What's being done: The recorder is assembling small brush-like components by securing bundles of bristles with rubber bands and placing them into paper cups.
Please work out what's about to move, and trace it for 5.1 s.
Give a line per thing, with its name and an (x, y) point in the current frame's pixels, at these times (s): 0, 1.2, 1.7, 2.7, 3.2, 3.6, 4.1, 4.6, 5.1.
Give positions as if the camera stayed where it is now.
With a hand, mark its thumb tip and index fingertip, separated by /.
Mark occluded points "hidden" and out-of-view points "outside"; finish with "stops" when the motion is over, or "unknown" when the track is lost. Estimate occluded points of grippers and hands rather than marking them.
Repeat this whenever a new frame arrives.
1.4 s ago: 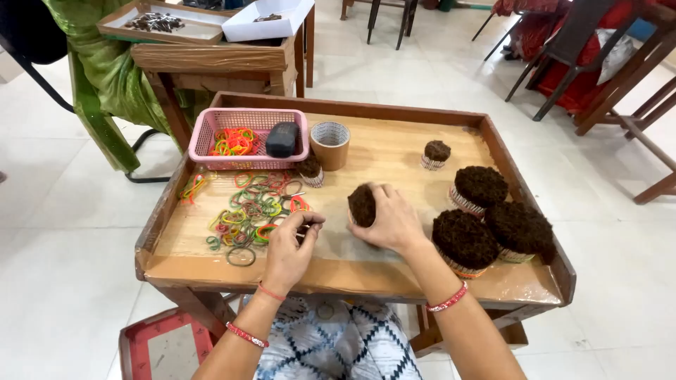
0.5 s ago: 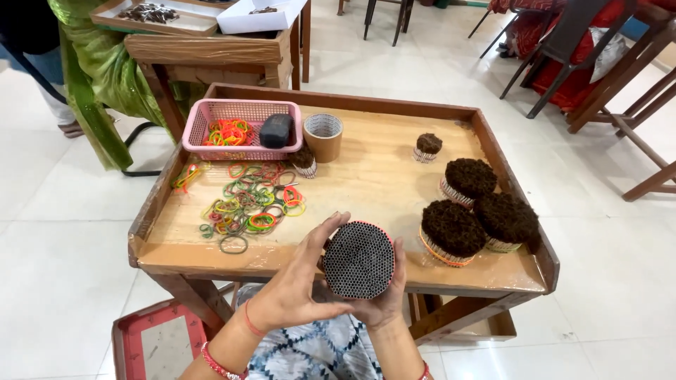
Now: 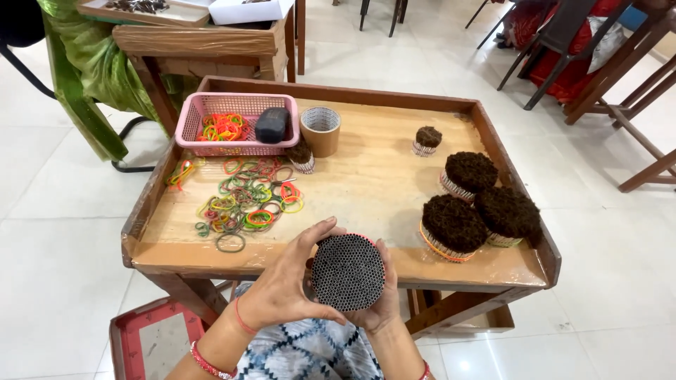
round bundle of brown bristles with metal tubes: (348, 272) (340, 283) (351, 276) (356, 268) (349, 269) (368, 265) (362, 274) (363, 267) (365, 273)
left hand: (343, 321)/(330, 220) (319, 323)/(330, 225) (340, 339)/(325, 235) (358, 311)/(316, 224) (331, 317)/(337, 227) (366, 312)/(318, 225) (363, 321)/(328, 226) (348, 316)/(331, 220) (360, 314)/(323, 237)
right hand: (384, 244)/(338, 238) (370, 247)/(333, 245) (389, 252)/(339, 241) (405, 264)/(360, 227) (405, 255)/(347, 233) (419, 262)/(372, 220) (409, 263)/(359, 227) (410, 257)/(355, 221) (414, 266)/(365, 224)

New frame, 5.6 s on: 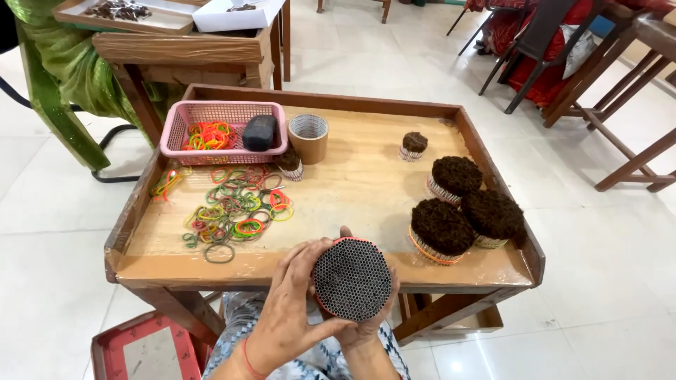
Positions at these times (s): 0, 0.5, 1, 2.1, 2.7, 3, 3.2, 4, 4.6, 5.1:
round bundle of brown bristles with metal tubes: (352, 279) (356, 274) (355, 275) (354, 272) (347, 281) (344, 280) (341, 281) (342, 274) (337, 271) (328, 273)
left hand: (352, 326)/(315, 240) (354, 320)/(309, 241) (355, 318)/(307, 247) (349, 311)/(310, 260) (345, 328)/(306, 234) (338, 325)/(312, 242) (336, 328)/(314, 244) (331, 317)/(300, 254) (320, 309)/(294, 226) (315, 314)/(308, 230)
right hand: (397, 266)/(345, 231) (401, 262)/(352, 226) (400, 264)/(349, 228) (396, 261)/(346, 228) (388, 260)/(331, 233) (383, 256)/(325, 234) (378, 254)/(319, 237) (377, 246)/(317, 233) (372, 241)/(316, 232) (359, 244)/(310, 238)

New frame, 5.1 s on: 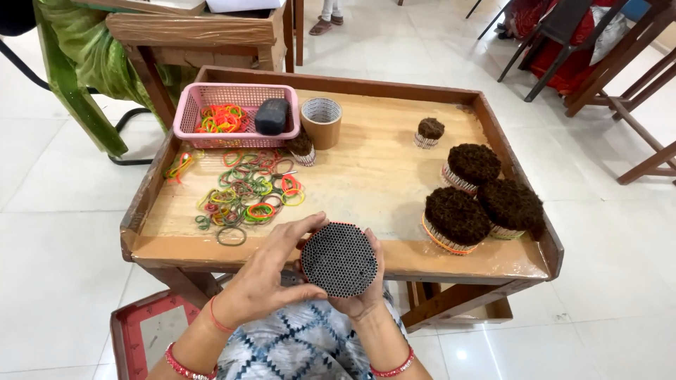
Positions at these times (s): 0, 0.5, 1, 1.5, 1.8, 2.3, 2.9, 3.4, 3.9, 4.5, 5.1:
round bundle of brown bristles with metal tubes: (339, 260) (344, 256) (345, 259) (341, 259) (347, 262) (345, 265) (339, 258) (357, 251) (349, 260) (340, 262) (345, 247)
left hand: (326, 300)/(319, 215) (353, 296)/(319, 212) (357, 295)/(324, 215) (343, 302)/(311, 216) (342, 311)/(310, 226) (344, 311)/(321, 234) (342, 301)/(315, 216) (363, 315)/(319, 221) (351, 310)/(316, 218) (341, 307)/(324, 214) (341, 297)/(316, 197)
right hand: (371, 231)/(321, 225) (386, 239)/(335, 207) (385, 246)/(335, 210) (390, 240)/(332, 208) (398, 237)/(329, 210) (388, 239)/(339, 221) (385, 232)/(332, 217) (405, 244)/(353, 203) (400, 239)/(344, 207) (383, 239)/(338, 222) (386, 221)/(330, 211)

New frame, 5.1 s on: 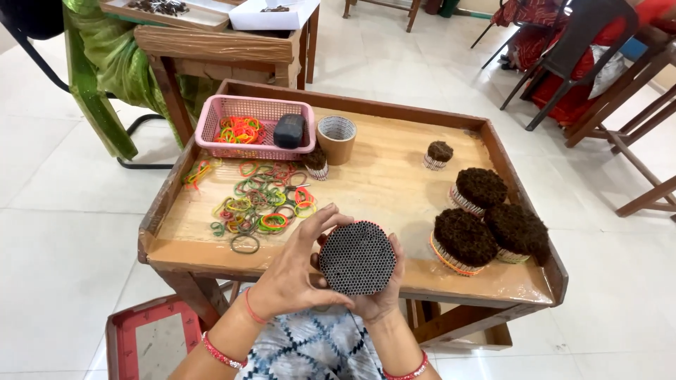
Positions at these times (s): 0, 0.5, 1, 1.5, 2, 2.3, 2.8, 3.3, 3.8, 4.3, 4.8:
round bundle of brown bristles with metal tubes: (357, 258) (382, 191) (382, 186) (373, 202) (356, 250) (374, 261) (375, 256) (371, 269) (386, 257) (390, 255) (387, 262)
yellow rubber band: hidden hidden hidden hidden hidden (323, 231) (329, 257) (369, 228) (411, 286) (337, 266) (327, 260)
left hand: (352, 306)/(333, 208) (304, 277)/(297, 241) (290, 300)/(292, 284) (307, 206)/(306, 196) (323, 203)/(326, 192) (305, 227)/(310, 222) (330, 280)/(320, 220) (375, 307)/(361, 221) (386, 309)/(375, 301) (327, 280)/(337, 268) (332, 273)/(324, 258)
right hand: (396, 235)/(342, 223) (359, 205)/(379, 157) (359, 198)/(379, 156) (358, 218)/(375, 184) (393, 227)/(341, 209) (413, 237)/(351, 221) (421, 242)/(370, 217) (389, 259)/(364, 239) (431, 248)/(377, 224) (436, 254)/(392, 224) (428, 260)/(393, 226)

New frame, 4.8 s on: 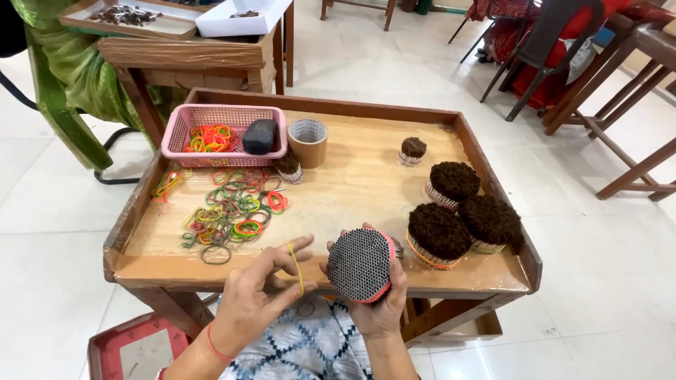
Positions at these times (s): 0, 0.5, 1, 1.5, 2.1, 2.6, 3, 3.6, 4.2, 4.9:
round bundle of brown bristles with metal tubes: (361, 265) (353, 277) (371, 269) (361, 268) (376, 263) (335, 279) (321, 292) (326, 297) (340, 214) (332, 222)
yellow rubber band: (297, 268) (335, 235) (326, 277) (383, 304) (286, 289) (308, 284) (307, 285) (322, 297) hidden hidden
left hand: (302, 280)/(293, 266) (348, 325)/(354, 241) (351, 325)/(335, 300) (358, 338)/(371, 316) (180, 304)/(171, 272) (337, 334)/(303, 234) (326, 325)/(304, 237) (295, 271)/(311, 247) (304, 251)/(301, 244) (320, 254)/(302, 192)
right hand: (401, 260)/(367, 228) (354, 297)/(354, 242) (418, 267)/(372, 236) (407, 267)/(368, 234) (422, 270)/(367, 222) (340, 317)/(362, 229) (305, 340)/(327, 260) (304, 343)/(322, 265) (326, 240)/(353, 185) (340, 256)/(352, 211)

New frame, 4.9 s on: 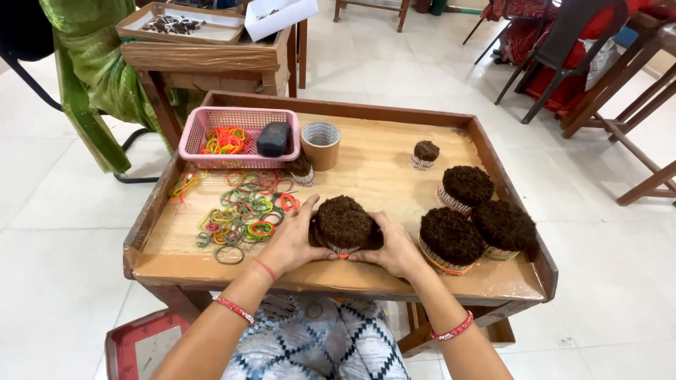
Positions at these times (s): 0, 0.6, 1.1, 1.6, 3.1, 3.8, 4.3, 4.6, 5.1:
round bundle of brown bristles with metal tubes: (343, 225) (353, 197) (349, 212) (359, 212) (331, 231) (346, 263) (360, 251) (351, 262) (364, 259)
yellow rubber band: hidden hidden hidden hidden (363, 236) (363, 231) (389, 262) (352, 268) hidden
orange-red rubber band: hidden hidden hidden hidden (277, 183) (291, 231) (305, 268) (333, 220) (371, 295)
left hand: (331, 257)/(314, 195) (291, 212)/(277, 183) (244, 200)/(238, 187) (265, 195)/(266, 188) (274, 180)/(273, 172) (267, 240)/(275, 239) (325, 293)/(303, 219) (352, 310)/(351, 224) (356, 304)/(332, 238)
right hand: (350, 259)/(363, 214) (341, 233)/(359, 162) (338, 229)/(361, 174) (345, 232)/(368, 189) (375, 215)/(315, 196) (394, 243)/(319, 229) (401, 249)/(356, 215) (370, 269)/(346, 237) (408, 252)/(374, 232)

